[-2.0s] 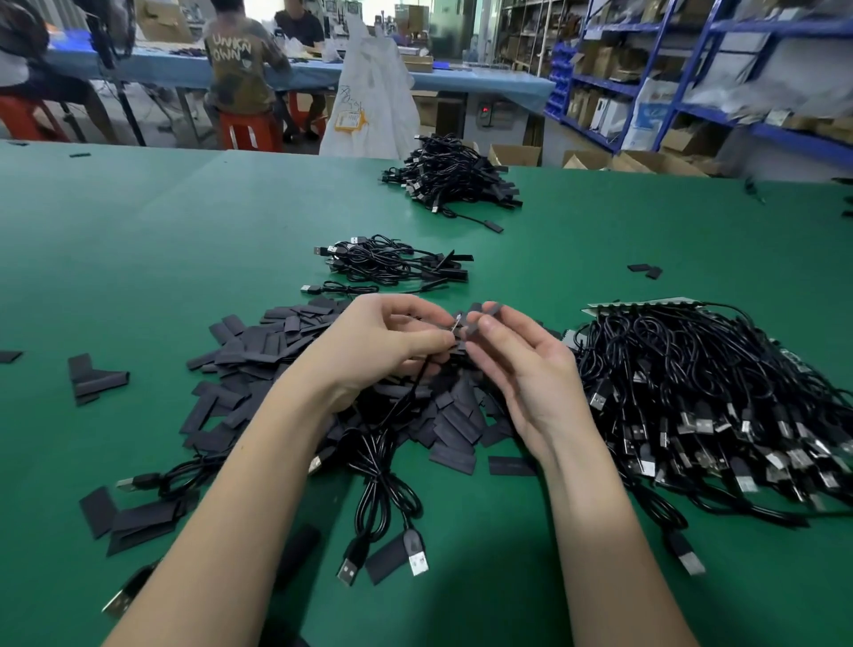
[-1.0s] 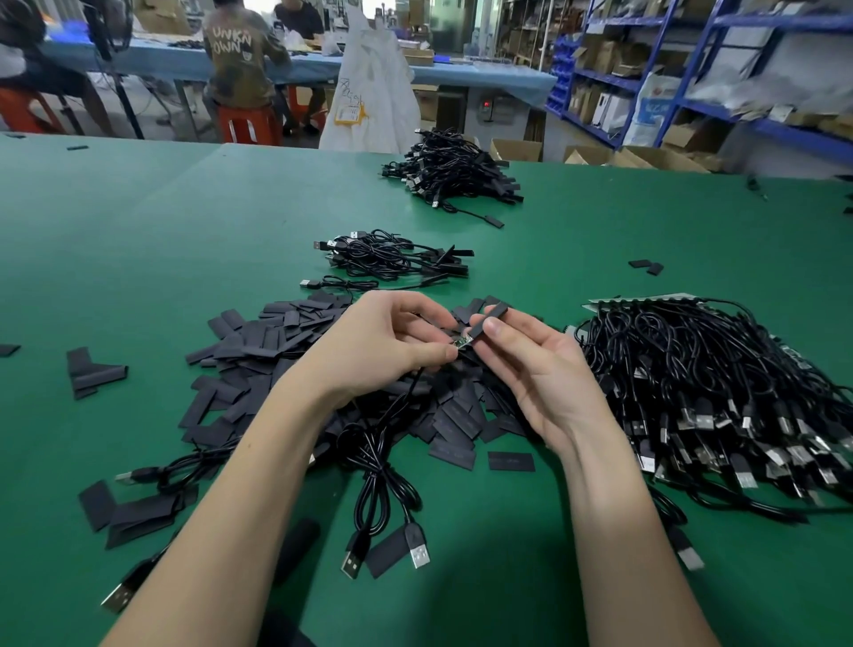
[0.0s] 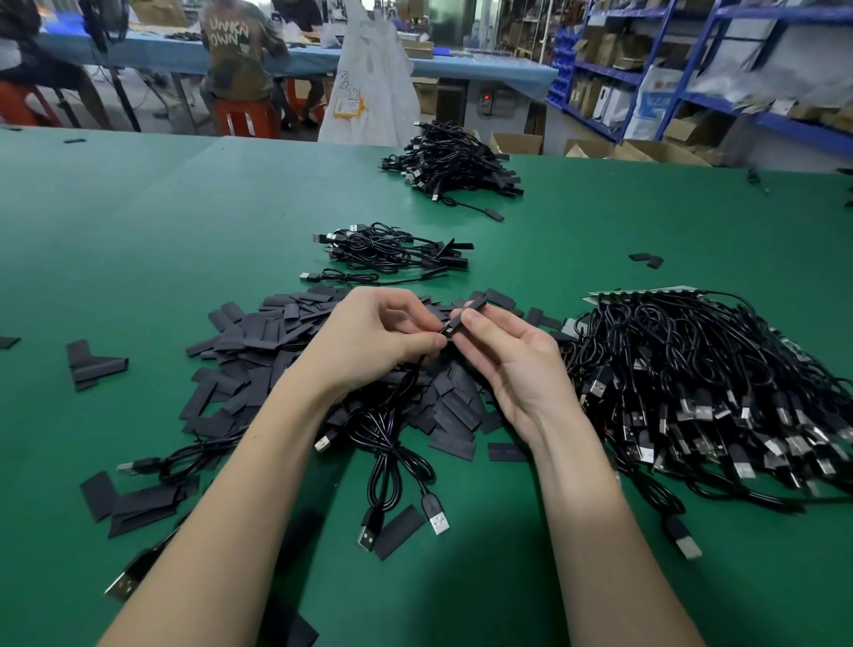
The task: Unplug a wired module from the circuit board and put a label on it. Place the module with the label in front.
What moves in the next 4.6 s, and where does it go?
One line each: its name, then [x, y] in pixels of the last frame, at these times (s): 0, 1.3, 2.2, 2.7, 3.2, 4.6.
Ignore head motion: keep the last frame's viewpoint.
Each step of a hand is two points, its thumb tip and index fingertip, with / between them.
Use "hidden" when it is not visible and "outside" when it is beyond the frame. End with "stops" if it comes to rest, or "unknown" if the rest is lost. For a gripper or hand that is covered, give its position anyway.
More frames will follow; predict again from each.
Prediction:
black USB cable with small module: [386, 407] [391, 400] [451, 348] [469, 320] [389, 233] hidden
dark gray flat label sleeve: [465, 315] [464, 305] [528, 268] [590, 269] [481, 245] hidden
green circuit board strip with black cables: [363, 434] [371, 425] [391, 393] [384, 410] [373, 411] [329, 374]
left hand: [442, 344]/[434, 337] [445, 331]/[438, 326] [446, 314]/[403, 368] [416, 380]/[413, 385] [416, 376]/[419, 382] [357, 280]/[356, 310]
right hand: [465, 316]/[464, 309] [460, 305]/[474, 276] [468, 302]/[473, 306] [518, 281]/[519, 289] [429, 230]/[431, 238] [389, 328]/[391, 329]

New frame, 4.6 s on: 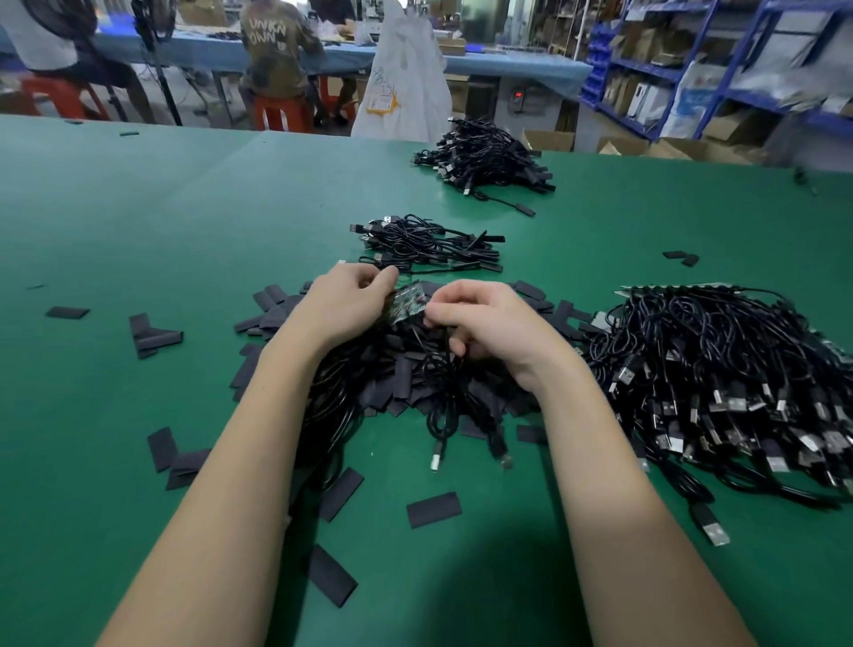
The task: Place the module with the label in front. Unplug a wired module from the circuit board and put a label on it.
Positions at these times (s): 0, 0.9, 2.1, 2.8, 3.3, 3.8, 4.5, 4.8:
green circuit board strip with black cables: [367, 354] [384, 350] [358, 386] [367, 401] stops
black USB cable with small module: [460, 387] [460, 383] [481, 351] [484, 357] [410, 383] [404, 387] [404, 385] [418, 383]
left hand: [396, 265]/[392, 295] [447, 301]/[451, 296] [459, 358]/[433, 366] [485, 281]/[468, 284] [436, 284]/[437, 286] [432, 288]/[428, 294] [434, 289]/[433, 292] [456, 287]/[454, 290]
right hand: [426, 311]/[428, 312] [447, 295]/[446, 292] [490, 242]/[490, 248] [486, 228]/[489, 229] [473, 315]/[474, 319] [440, 336]/[440, 342] [467, 310]/[471, 306] [446, 312]/[463, 302]

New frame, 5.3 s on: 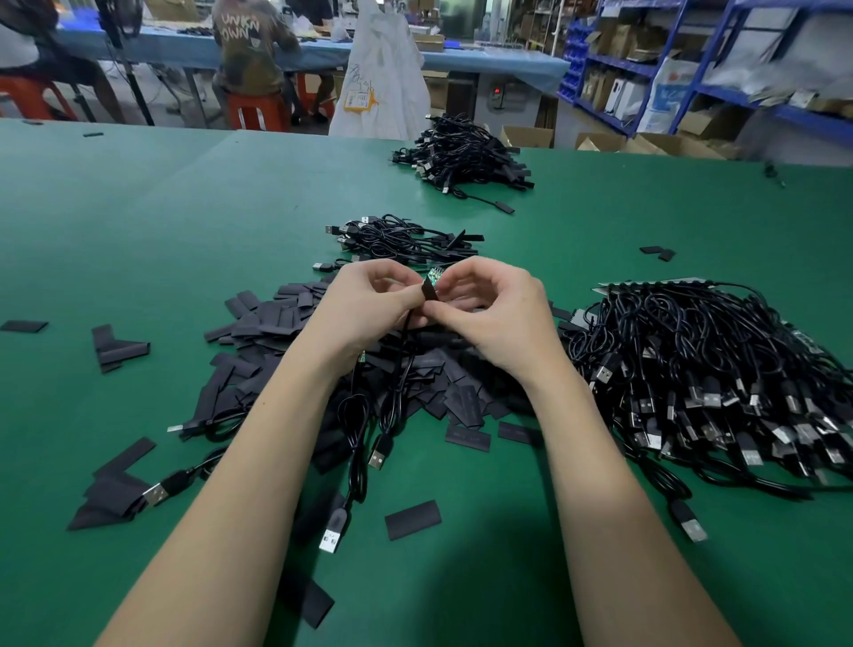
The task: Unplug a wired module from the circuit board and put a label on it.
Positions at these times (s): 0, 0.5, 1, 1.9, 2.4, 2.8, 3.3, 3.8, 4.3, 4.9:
dark gray flat label sleeve: [431, 291] [433, 285] [442, 297] [444, 301] [441, 304] [441, 308] [438, 307] [444, 309] [438, 308] [453, 300]
right hand: [425, 311]/[438, 297] [435, 296]/[438, 292] [441, 311]/[434, 298] [441, 310]/[440, 298] [433, 310]/[440, 304] [435, 315]/[432, 300] [427, 313]/[434, 307] [445, 310]/[446, 304] [432, 311]/[434, 303] [445, 302]/[454, 297]

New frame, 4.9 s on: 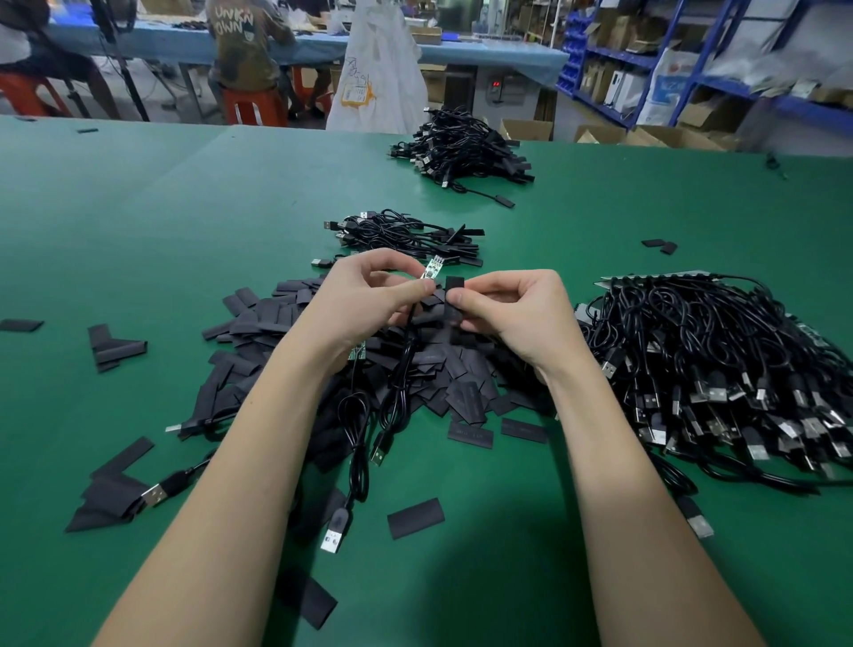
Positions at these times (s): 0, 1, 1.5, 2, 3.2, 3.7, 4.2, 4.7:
black USB cable with small module: [397, 384] [411, 378] [416, 375] [420, 381] [417, 381] [417, 387] [413, 385] [410, 384]
dark gray flat label sleeve: [454, 296] [451, 279] [453, 280] [456, 279] [452, 286] [449, 286] stops
left hand: [434, 284]/[425, 276] [456, 279]/[451, 274] [461, 276]/[459, 273] [452, 279]/[456, 270] [445, 282]/[454, 275] stops
right hand: [446, 297]/[455, 293] [458, 298]/[454, 287] [451, 292]/[446, 281] [464, 282]/[463, 266] [457, 286]/[466, 272] [458, 294]/[452, 285] [452, 280]/[445, 281] [448, 279]/[434, 284]

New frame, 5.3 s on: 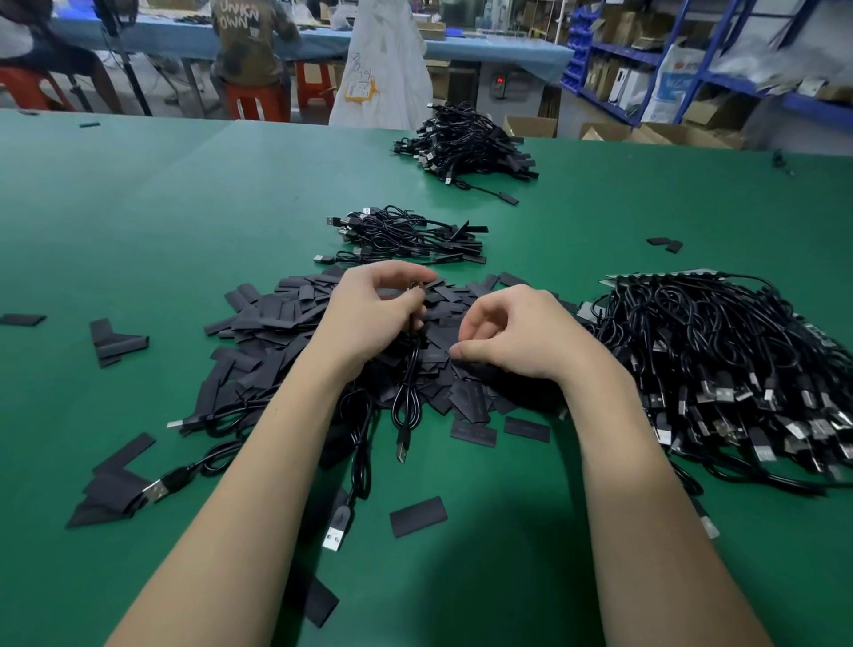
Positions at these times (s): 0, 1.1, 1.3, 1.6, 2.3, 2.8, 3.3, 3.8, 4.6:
black USB cable with small module: [408, 387] [421, 396] [422, 397] [422, 394] [419, 393] [420, 393] [418, 387] stops
dark gray flat label sleeve: hidden [517, 270] [517, 266] [515, 262] [519, 261] [500, 274] stops
left hand: [417, 293]/[435, 281] [475, 303]/[475, 291] [475, 303]/[479, 288] [473, 297]/[481, 286] [478, 300]/[488, 289] [479, 297]/[472, 283] [470, 313]/[462, 304] [474, 306]/[476, 295] [480, 306]/[475, 297]
right hand: [447, 351]/[465, 344] [513, 277]/[516, 263] [513, 268]/[513, 255] [517, 262]/[516, 249] [518, 262]/[516, 249] [504, 274]/[495, 262] [502, 271]/[496, 263] [498, 280]/[492, 271] [492, 286]/[486, 274]

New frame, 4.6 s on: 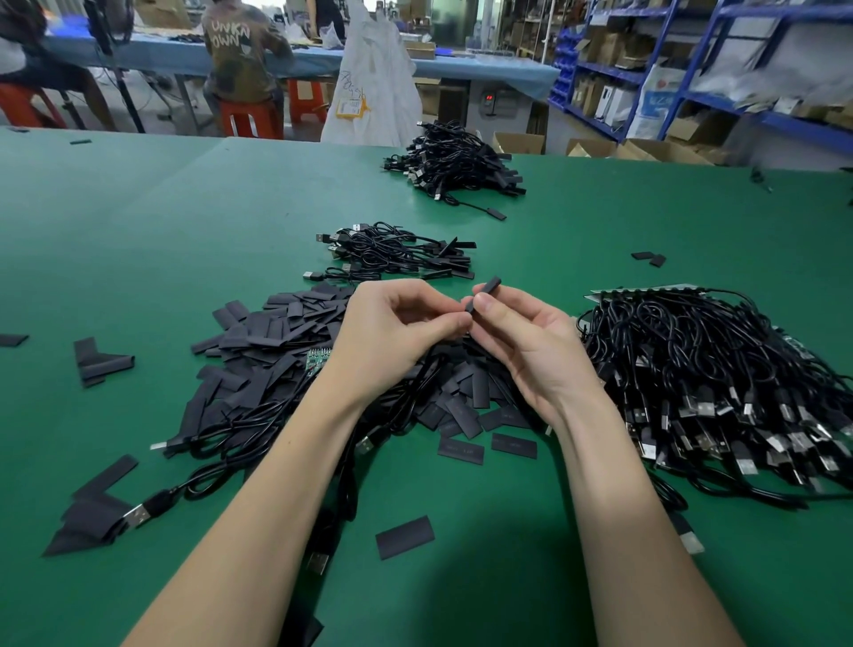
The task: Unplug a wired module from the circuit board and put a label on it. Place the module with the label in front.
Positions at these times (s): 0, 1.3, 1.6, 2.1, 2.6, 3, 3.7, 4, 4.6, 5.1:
green circuit board strip with black cables: [291, 416] [291, 416] [291, 416] [291, 416] [291, 416] [291, 416] [314, 392] [322, 390] [328, 394] [312, 401]
black USB cable with small module: [403, 400] [424, 382] [400, 267] [400, 257] [403, 245] hidden hidden hidden hidden hidden
dark gray flat label sleeve: [482, 296] [492, 287] [497, 218] [466, 243] [466, 236] stops
black USB cable with small module: hidden hidden hidden hidden hidden hidden [369, 410] [361, 417] [361, 424] [401, 397]
left hand: [468, 322]/[462, 314] [456, 324]/[456, 322] [447, 234]/[453, 237] [411, 259]/[409, 242] [410, 272]/[404, 270] [402, 285]/[400, 292] [368, 278]/[360, 303] [370, 324]/[373, 308] [388, 328]/[402, 325] [373, 318]/[366, 308]
right hand: [479, 303]/[473, 291] [494, 284]/[503, 258] [525, 274]/[521, 266] [516, 281]/[501, 277] [502, 286]/[486, 284] [477, 301]/[462, 302] [354, 351]/[370, 319] [379, 319]/[384, 326] [390, 334]/[390, 330] [429, 306]/[435, 304]

